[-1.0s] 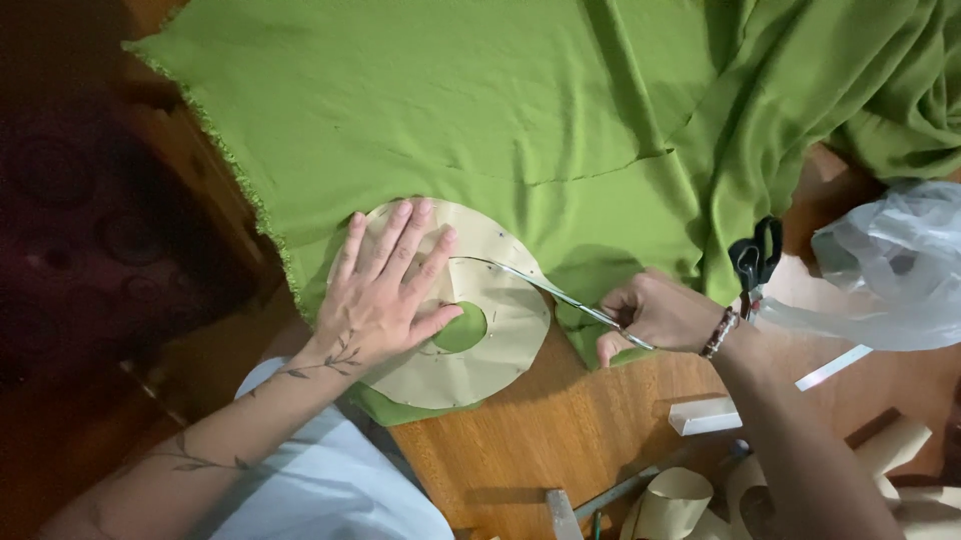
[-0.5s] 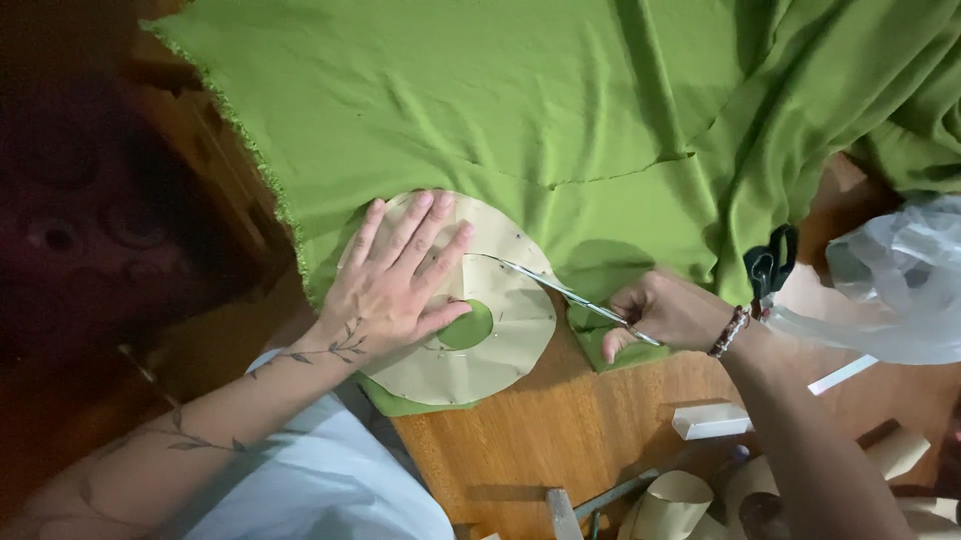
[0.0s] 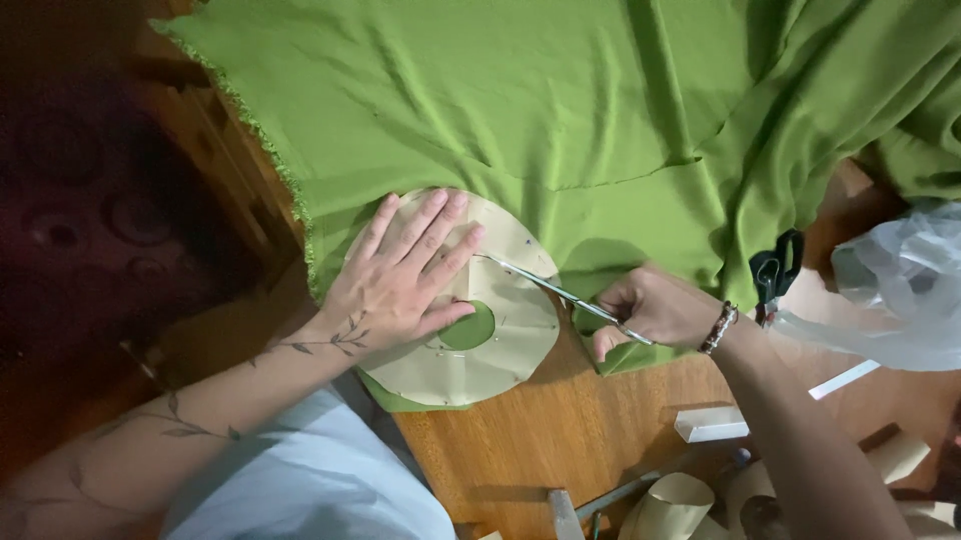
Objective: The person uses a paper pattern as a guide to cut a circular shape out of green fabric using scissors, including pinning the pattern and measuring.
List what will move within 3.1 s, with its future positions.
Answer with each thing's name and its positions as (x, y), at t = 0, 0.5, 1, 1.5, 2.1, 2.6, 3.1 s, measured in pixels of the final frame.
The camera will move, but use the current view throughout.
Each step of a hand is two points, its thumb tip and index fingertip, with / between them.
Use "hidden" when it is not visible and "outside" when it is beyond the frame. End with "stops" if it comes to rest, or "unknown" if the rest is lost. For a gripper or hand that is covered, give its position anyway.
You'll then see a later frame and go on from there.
silver metal scissors: (578, 301) (579, 298) (575, 290) (568, 284) (567, 280) (567, 271) (589, 351)
left hand: (472, 313)/(486, 234) (453, 311)/(454, 212) (446, 302)/(451, 206) (442, 299)/(455, 205) (450, 297)/(453, 195) stops
right hand: (583, 363)/(628, 334) (593, 360)/(636, 328) (588, 342)/(634, 317) (580, 339)/(628, 307) (584, 334)/(632, 303) (588, 323)/(618, 306) (604, 406)/(643, 393)

